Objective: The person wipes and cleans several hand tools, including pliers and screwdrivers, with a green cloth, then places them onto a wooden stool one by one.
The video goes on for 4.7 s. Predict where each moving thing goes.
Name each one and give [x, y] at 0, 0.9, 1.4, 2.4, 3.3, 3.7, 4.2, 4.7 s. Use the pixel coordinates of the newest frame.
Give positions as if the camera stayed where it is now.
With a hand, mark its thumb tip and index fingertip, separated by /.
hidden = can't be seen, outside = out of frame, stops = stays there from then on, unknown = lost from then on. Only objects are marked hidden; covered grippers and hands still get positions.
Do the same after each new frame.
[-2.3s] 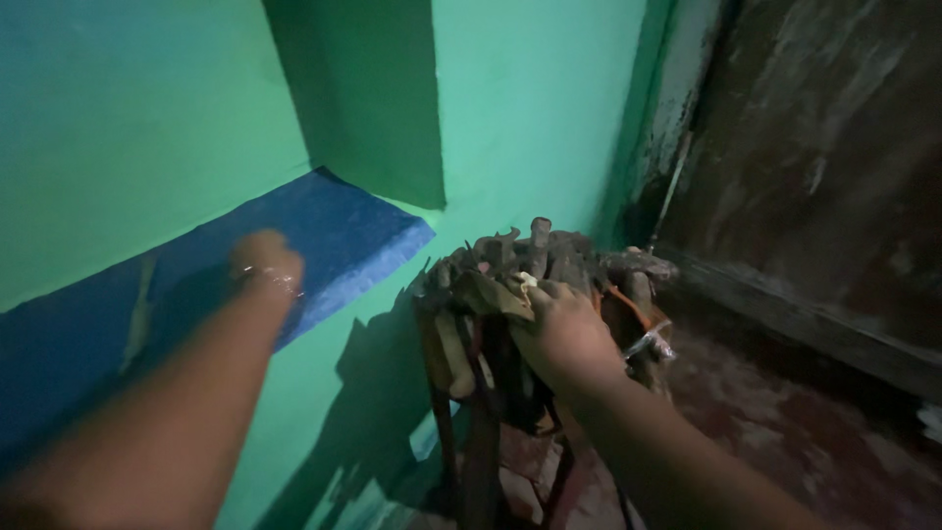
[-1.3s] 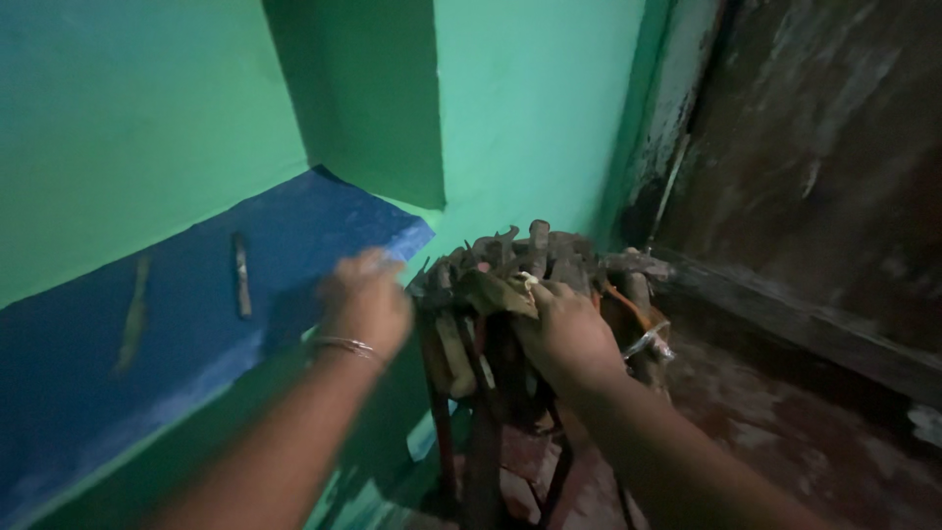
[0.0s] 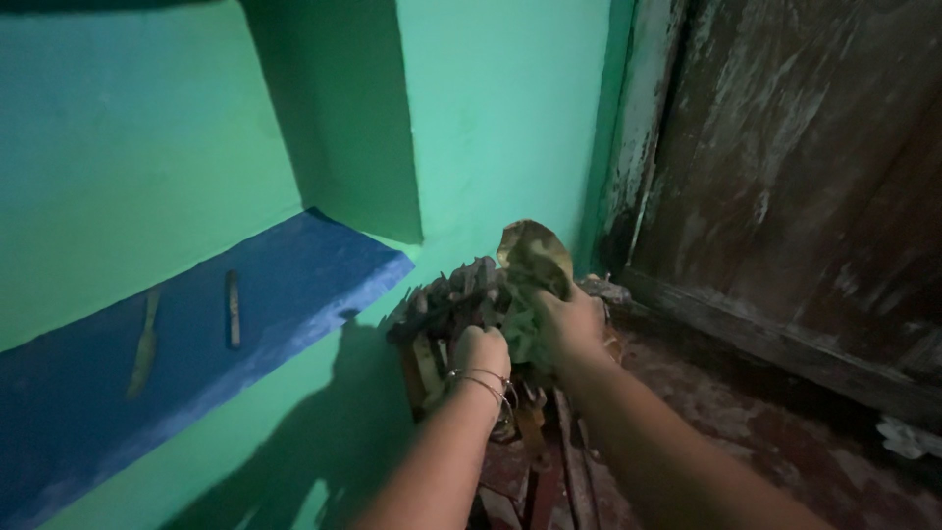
green and tan cloth: [531, 283] [475, 313] [467, 314] [478, 271] [497, 281] [499, 275] stops
left hand: [495, 332]/[489, 345] [448, 346]/[430, 291] [406, 326]/[428, 313] [484, 285]/[491, 275] [489, 269]/[478, 239] [485, 260]/[474, 243] [464, 274]/[475, 259] [484, 269]/[503, 285]
right hand: [536, 293]/[537, 282] [498, 333]/[508, 320] [489, 338]/[499, 307] [483, 268]/[493, 253] [489, 301]/[487, 284] [495, 296]/[497, 274] [500, 292]/[503, 276] [505, 284]/[509, 279]

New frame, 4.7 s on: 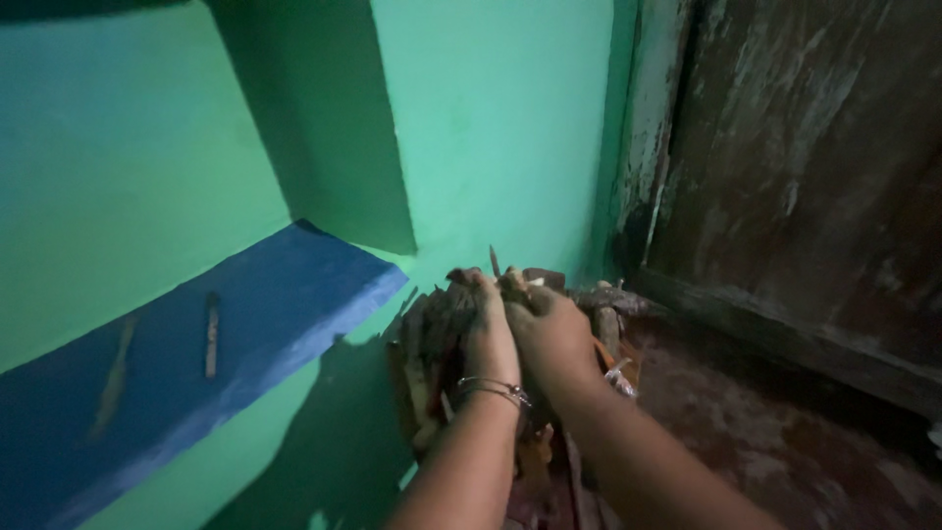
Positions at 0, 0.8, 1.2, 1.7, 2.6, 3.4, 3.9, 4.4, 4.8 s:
green and tan cloth: [508, 291] [502, 278] [495, 279] [488, 278] [487, 289] [503, 320] [508, 306] [510, 313] [503, 309]
dark-handled screwdriver: [496, 269] [482, 247] [476, 249] [481, 243] [466, 239] [457, 277] [475, 298] [466, 301] [463, 305]
left hand: [484, 282]/[508, 297] [466, 263]/[499, 266] [461, 272]/[473, 270] [464, 281]/[481, 284] [485, 289]/[495, 281] [483, 318]/[463, 302] [488, 326]/[475, 326] [482, 332]/[468, 326] [477, 332]/[465, 323]
right hand: [506, 304]/[511, 295] [499, 294]/[514, 274] [489, 295]/[507, 280] [482, 299]/[491, 285] [509, 285]/[488, 296] [503, 302]/[515, 297] [501, 321]/[510, 321] [498, 326]/[515, 333] [497, 326]/[522, 327]

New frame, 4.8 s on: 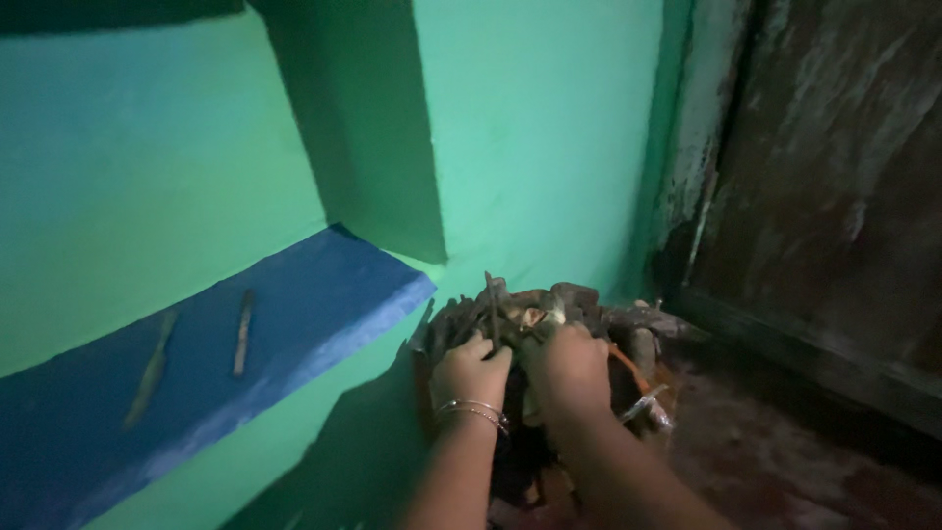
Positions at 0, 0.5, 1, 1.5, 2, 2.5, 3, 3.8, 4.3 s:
green and tan cloth: [536, 327] [537, 319] [533, 331] [538, 326] [537, 325] [534, 325] [528, 311] [536, 279] [515, 296]
dark-handled screwdriver: [495, 319] [493, 313] [492, 323] [499, 317] [500, 319] [495, 315] [499, 278] [542, 248] [531, 256]
left hand: [508, 348]/[496, 338] [506, 341]/[493, 336] [507, 349]/[496, 346] [508, 347]/[501, 343] [511, 345]/[502, 346] [505, 346]/[496, 345] [508, 310]/[513, 303] [539, 309]/[553, 294] [503, 305]/[527, 294]
right hand: [529, 344]/[554, 347] [530, 338]/[553, 337] [526, 345]/[547, 347] [539, 348]/[551, 348] [541, 359]/[558, 360] [536, 361]/[548, 352] [529, 295]/[548, 289] [537, 291]/[539, 277] [527, 314]/[531, 294]

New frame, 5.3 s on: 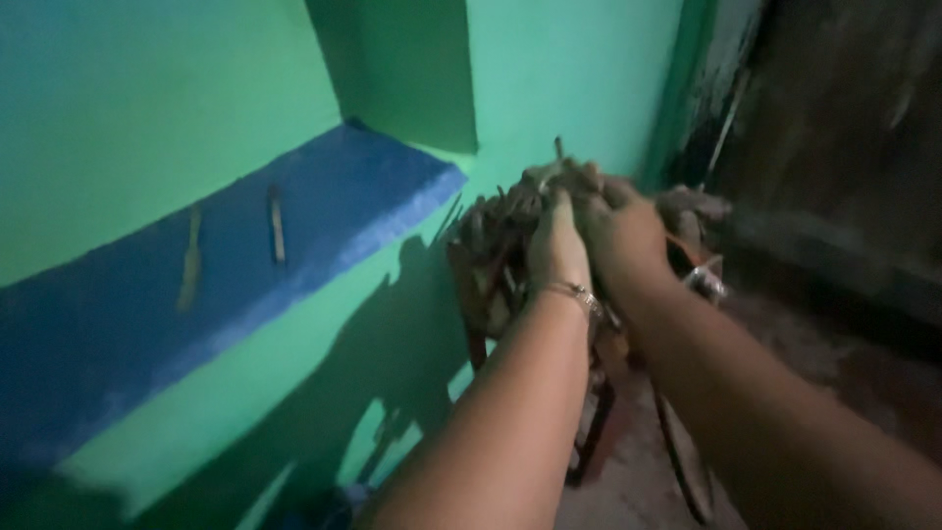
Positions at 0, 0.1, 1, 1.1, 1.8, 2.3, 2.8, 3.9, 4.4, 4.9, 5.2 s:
green and tan cloth: [571, 185] [563, 178] [566, 192] [585, 182] [614, 175] [588, 188] [603, 183] [613, 201] [656, 264] [629, 258] [600, 274]
dark-handled screwdriver: [561, 153] [566, 155] [557, 168] [584, 157] [620, 144] [593, 168] [585, 130] [581, 155] [537, 200] [566, 155] [538, 167]
left hand: [552, 193]/[569, 196] [552, 182]/[571, 185] [556, 200]/[572, 209] [573, 193]/[588, 206] [591, 195]/[603, 215] [571, 176]/[609, 182] [537, 164]/[607, 171] [574, 185]/[600, 185] [553, 223]/[569, 237] [606, 190]/[635, 226] [569, 200]/[573, 224]
right hand: [577, 197]/[576, 181] [577, 192]/[579, 175] [580, 209]/[582, 190] [594, 197]/[596, 182] [628, 201]/[634, 179] [605, 212]/[600, 189] [589, 215]/[614, 194] [608, 237]/[625, 213] [717, 193]/[673, 214] [642, 240]/[646, 211] [652, 249]/[617, 233]

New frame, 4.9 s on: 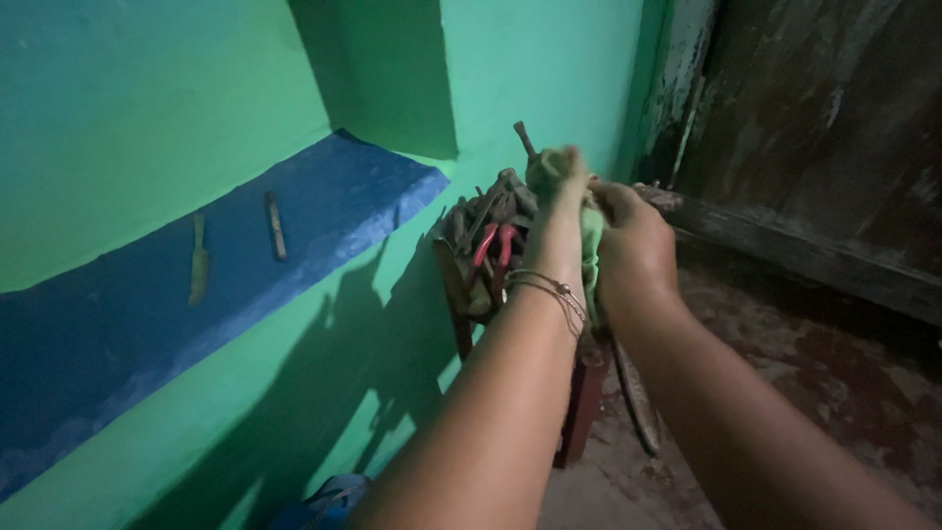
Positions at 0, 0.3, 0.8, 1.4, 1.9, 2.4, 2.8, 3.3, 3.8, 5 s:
green and tan cloth: [583, 228] [562, 246] [562, 239] [567, 238] [526, 220] [536, 182] [501, 176] [544, 170] [544, 192] [563, 191]
dark-handled screwdriver: [527, 144] [509, 159] [509, 141] [556, 179] [597, 213] [562, 281] [575, 258] [587, 298] hidden [544, 151]
left hand: [561, 172]/[588, 203] [537, 187]/[543, 209] [536, 180]/[539, 173] [552, 175]/[556, 157] [519, 171]/[520, 170] [531, 141]/[511, 144] [432, 155]/[423, 173] [500, 124]/[502, 129] [499, 158]/[496, 145] [569, 168]/[560, 162]
right hand: [589, 210]/[593, 188] [591, 213]/[567, 204] [589, 225]/[573, 227] [605, 206]/[567, 218] [594, 238]/[566, 244] [548, 275]/[548, 288] [583, 268]/[583, 286] [567, 263]/[563, 295] [548, 275]/[543, 300] [588, 254]/[579, 231]

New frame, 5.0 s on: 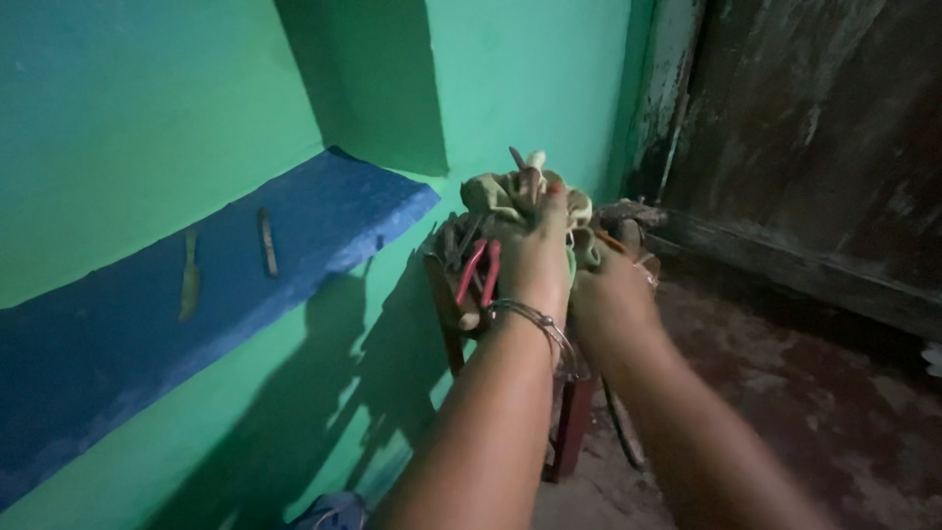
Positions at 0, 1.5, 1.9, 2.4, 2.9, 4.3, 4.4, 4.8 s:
green and tan cloth: [542, 206] [548, 209] [563, 217] [569, 257] [552, 263] [567, 248] [568, 244] [621, 249]
dark-handled screwdriver: [523, 168] [553, 170] [472, 184] [521, 225] [370, 201] [140, 268] [138, 266] [161, 278]
left hand: [546, 184]/[539, 179] [545, 231]/[538, 232] [543, 197]/[559, 208] [543, 206]/[568, 212] [402, 219]/[384, 218] [193, 296]/[156, 286] [194, 288]/[155, 281] [454, 236]/[450, 231]
right hand: [567, 267]/[558, 245] [579, 225]/[584, 210] [550, 238]/[533, 217] [562, 233]/[565, 223] [556, 277]/[560, 234] [574, 251]/[584, 221] [580, 244]/[587, 218] [631, 230]/[643, 216]

